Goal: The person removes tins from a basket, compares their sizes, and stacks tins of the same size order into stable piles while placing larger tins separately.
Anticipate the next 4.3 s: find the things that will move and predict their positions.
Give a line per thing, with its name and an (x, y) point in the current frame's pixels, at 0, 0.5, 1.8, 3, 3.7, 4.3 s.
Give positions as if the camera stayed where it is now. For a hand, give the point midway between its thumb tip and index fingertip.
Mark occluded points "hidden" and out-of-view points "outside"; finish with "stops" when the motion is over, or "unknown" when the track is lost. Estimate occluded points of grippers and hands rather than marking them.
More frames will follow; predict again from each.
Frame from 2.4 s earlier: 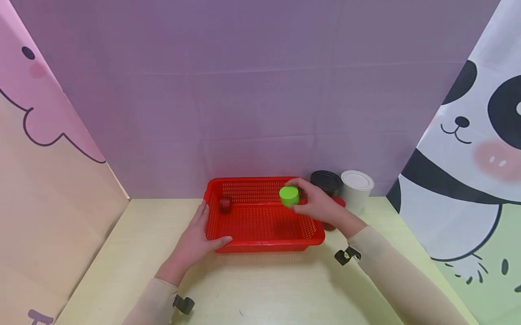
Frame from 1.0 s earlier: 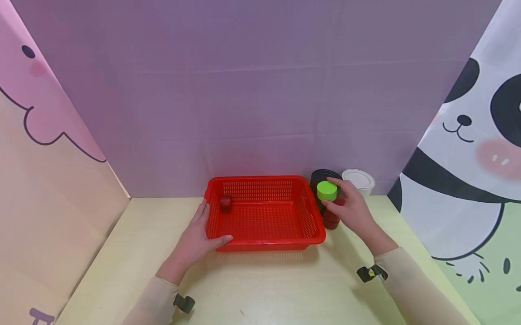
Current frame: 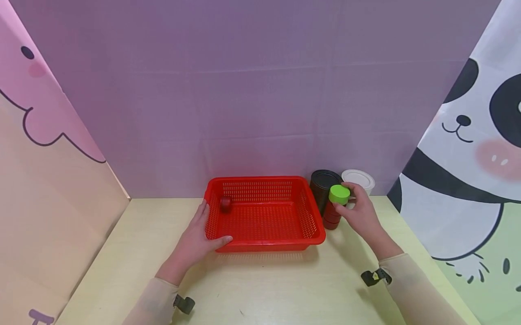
right hand: (346, 193) (346, 194) (345, 194) (323, 183) (287, 188) (264, 187)

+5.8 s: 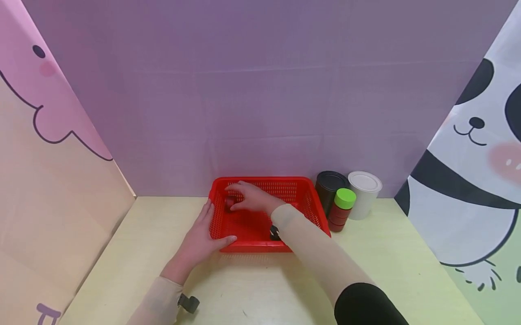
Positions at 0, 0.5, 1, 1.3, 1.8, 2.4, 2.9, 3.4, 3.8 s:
small red tin: (230, 203) (230, 203) (230, 204) (231, 204) (234, 200) (236, 186) (251, 186) (270, 186) (288, 185)
right hand: (240, 199) (239, 203) (240, 206) (240, 206) (242, 203) (245, 189) (261, 188) (281, 188) (300, 189)

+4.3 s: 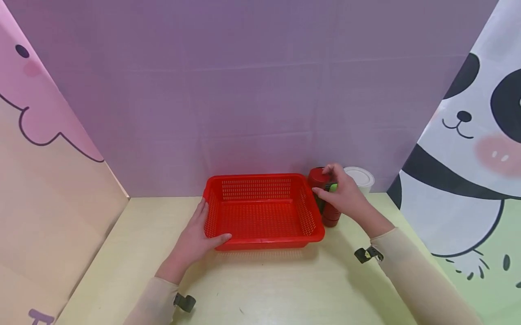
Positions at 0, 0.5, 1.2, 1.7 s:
small red tin: (320, 178) (336, 179) (342, 182) (341, 184)
right hand: (326, 182) (342, 183) stops

